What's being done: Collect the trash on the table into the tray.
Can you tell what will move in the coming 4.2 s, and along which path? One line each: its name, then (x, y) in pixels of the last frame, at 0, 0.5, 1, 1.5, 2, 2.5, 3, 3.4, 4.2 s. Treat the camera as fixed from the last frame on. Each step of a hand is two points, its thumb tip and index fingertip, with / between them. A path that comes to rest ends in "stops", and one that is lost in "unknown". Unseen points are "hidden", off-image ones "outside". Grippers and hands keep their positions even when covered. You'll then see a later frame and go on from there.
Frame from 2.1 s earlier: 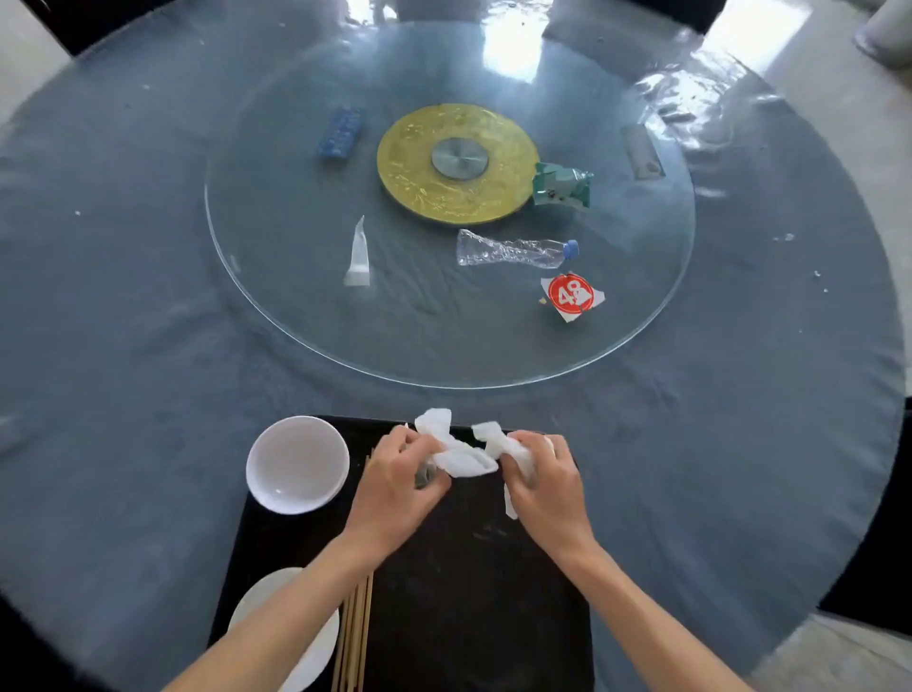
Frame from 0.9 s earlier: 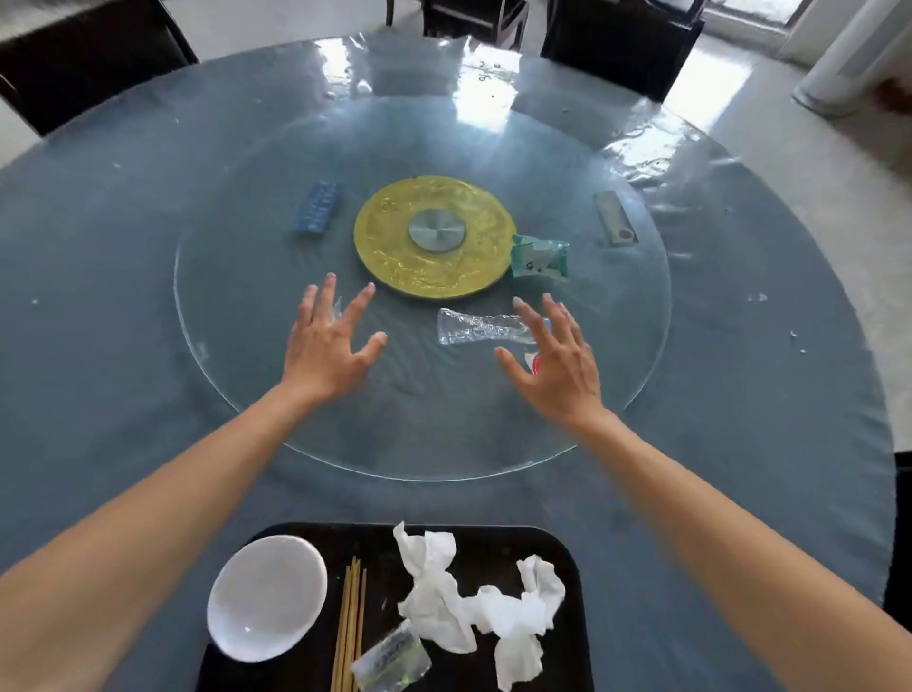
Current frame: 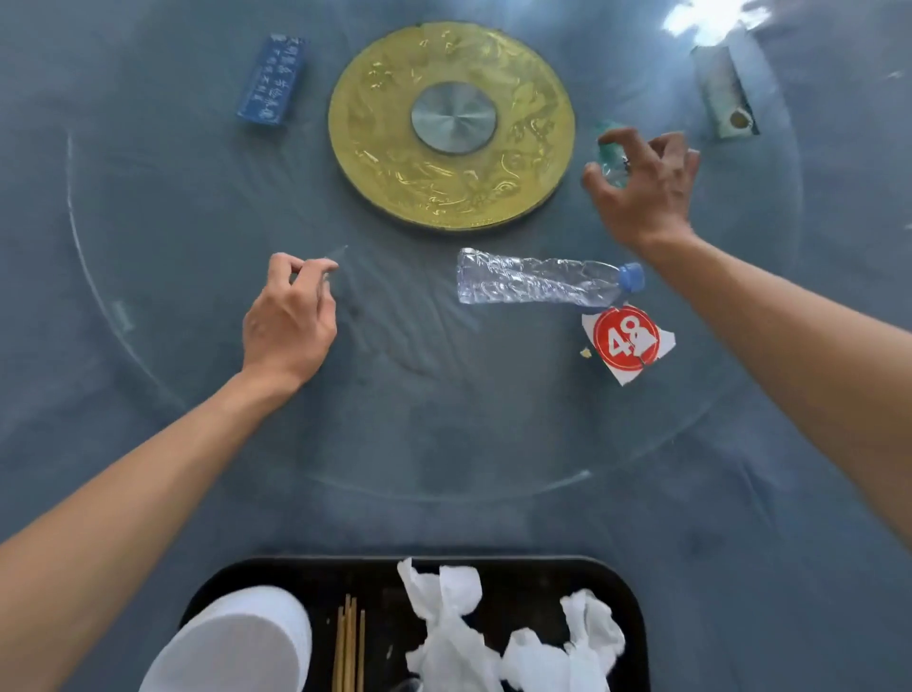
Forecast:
narrow translucent plastic wrapper: (329, 274) (427, 498) (464, 630) (444, 668) outside stops
teal snack wrapper: (624, 157) (610, 437) (526, 650) (538, 643) stops
crushed clear plastic bottle with blue cap: (549, 280) (549, 280) (549, 280) (549, 280) (549, 280) (546, 285) (541, 474) outside outside
left hand: (318, 285)/(323, 265) (436, 530)/(438, 489) outside/(470, 637) outside/(476, 631) (533, 392)/(532, 280) (496, 314)/(493, 250) (472, 507)/(471, 440) outside outside
right hand: (592, 161)/(601, 143) (574, 506)/(594, 430) outside/(510, 631) outside/(530, 613) (623, 400)/(649, 311) (598, 319)/(603, 269) (615, 496)/(634, 435) outside outside

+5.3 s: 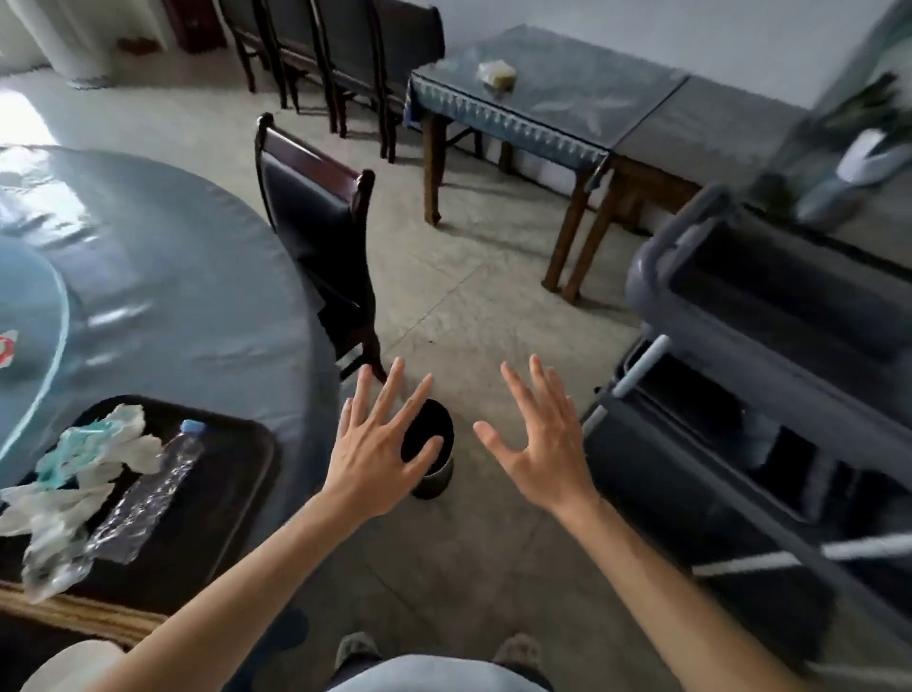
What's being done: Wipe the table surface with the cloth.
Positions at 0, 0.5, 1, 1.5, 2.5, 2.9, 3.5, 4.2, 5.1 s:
left hand: (439, 436)/(427, 373) (788, 494)/(791, 429) outside outside outside outside unknown
right hand: (479, 423)/(509, 361) (871, 517)/(911, 483) outside outside outside outside outside unknown

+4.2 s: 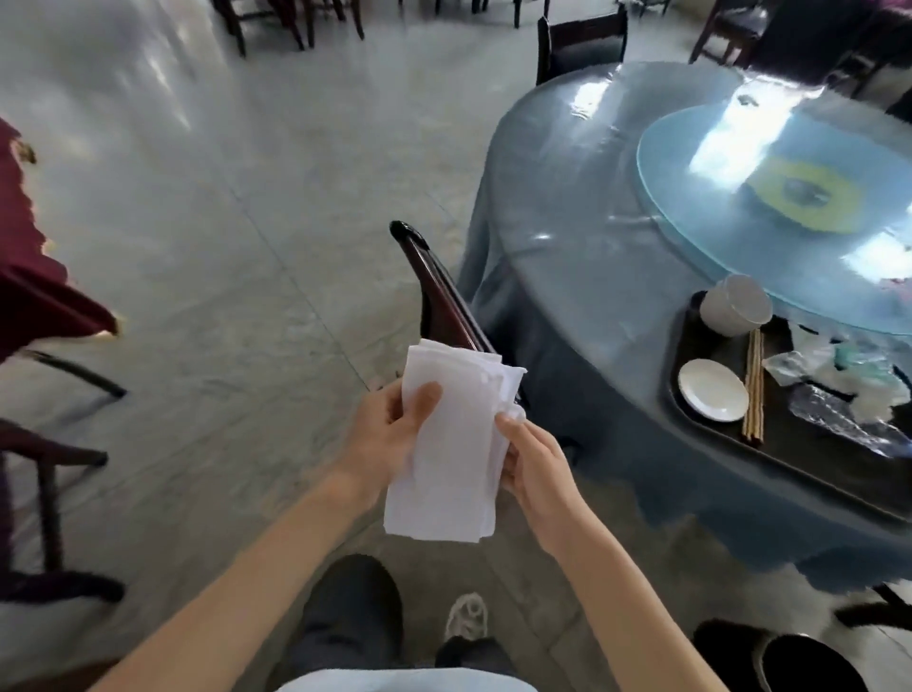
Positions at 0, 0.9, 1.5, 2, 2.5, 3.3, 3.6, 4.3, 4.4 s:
white cloth: (452, 442) (301, 180) (396, 67) (466, 49) (517, 40) (557, 19) (548, 26) (548, 34) (547, 41)
left hand: (438, 378)/(448, 393) (295, 146)/(305, 166) (401, 37)/(407, 55) (489, 46)/(496, 48) (521, 28)/(528, 38) (565, 10)/(562, 16) (551, 26)/(573, 14) (518, 37)/(569, 24) (523, 50)/(569, 28)
right hand: (499, 417)/(475, 421) (330, 165)/(314, 171) (419, 67)/(403, 61) (477, 12)/(486, 26) (534, 36)/(542, 31) (575, 34)/(585, 34) outside/(581, 18) (540, 41)/(573, 26) (541, 42)/(573, 29)

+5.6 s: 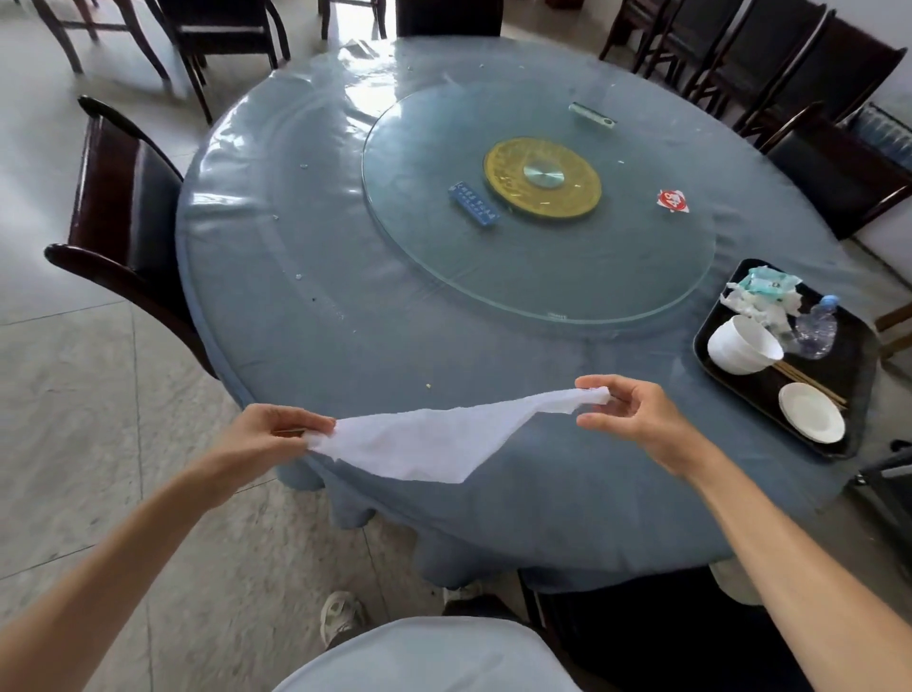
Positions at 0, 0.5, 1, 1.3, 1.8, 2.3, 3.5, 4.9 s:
white cloth: (449, 435) (502, 441) (473, 434) (469, 440) (434, 403) (347, 318) (266, 169) (284, 109)
left hand: (309, 451)/(335, 435) (349, 436)/(352, 444) (467, 454)/(443, 416) (492, 480)/(457, 438) (457, 430)/(422, 395) (362, 339)/(338, 310) (264, 182)/(265, 158) (267, 122)/(287, 100)
right hand: (581, 427)/(576, 394) (612, 351)/(610, 364) (497, 426)/(494, 383) (495, 477)/(472, 432) (456, 434)/(436, 392) (365, 344)/(354, 309) (268, 188)/(280, 165) (276, 131)/(295, 111)

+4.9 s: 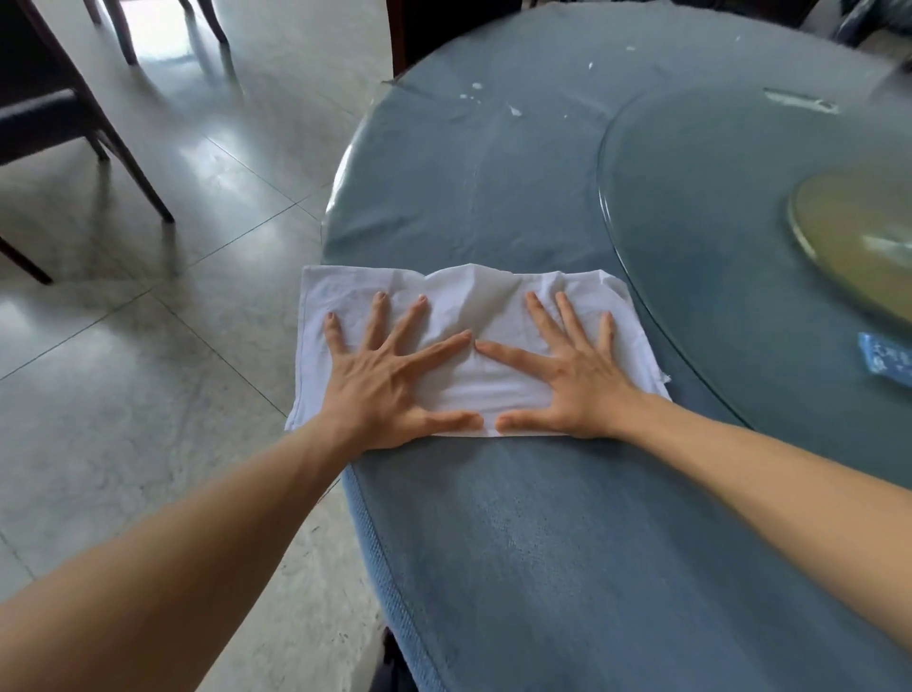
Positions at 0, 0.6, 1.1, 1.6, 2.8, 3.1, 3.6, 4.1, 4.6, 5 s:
white cloth: (475, 350) (458, 248) (455, 150) (468, 109) (555, 36) (574, 27) (622, 15) (658, 18) (684, 20) (722, 22)
left hand: (475, 412)/(465, 322) (450, 289)/(456, 223) (440, 177)/(453, 129) (456, 128)/(474, 87) (538, 39)/(563, 21) (556, 28)/(584, 16) (602, 12)/(634, 5) (639, 15)/(674, 9) (666, 17)/(703, 12) (703, 20)/(740, 18)
right hand: (494, 416)/(485, 336) (467, 300)/(475, 241) (454, 182)/(469, 145) (469, 137)/(489, 107) (547, 46)/(572, 41) (565, 37)/(590, 32) (608, 20)/(636, 21) (645, 24)/(673, 24) (670, 22)/(698, 28) (707, 24)/(735, 30)

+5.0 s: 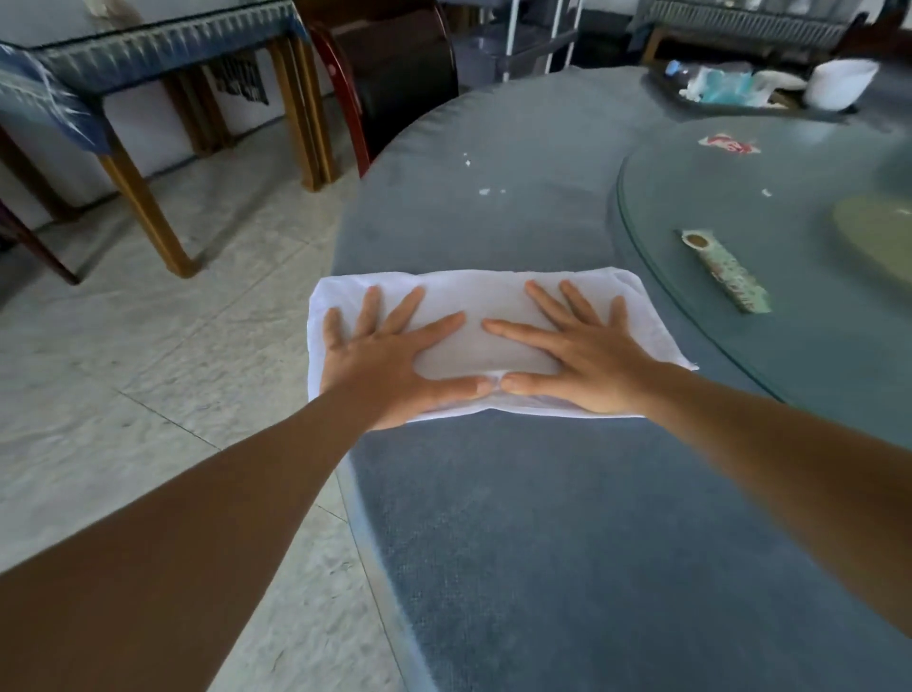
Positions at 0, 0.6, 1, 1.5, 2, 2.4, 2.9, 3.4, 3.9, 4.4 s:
white cloth: (484, 344) (462, 252) (460, 201) (482, 154) (513, 115) (541, 99) (571, 89) (577, 85) (573, 68) (581, 61)
left hand: (484, 384)/(463, 306) (451, 283)/(451, 224) (451, 220)/(460, 180) (476, 167)/(486, 138) (505, 120)/(520, 100) (529, 100)/(550, 88) (555, 87)/(582, 79) (561, 81)/(586, 79) (561, 58)/(585, 76) (562, 59)/(587, 65)
right hand: (508, 378)/(490, 320) (475, 279)/(470, 238) (471, 223)/(477, 193) (489, 163)/(500, 148) (515, 126)/(529, 115) (538, 108)/(556, 99) (565, 101)/(585, 91) (567, 97)/(593, 90) (553, 86)/(585, 79) (558, 69)/(582, 63)

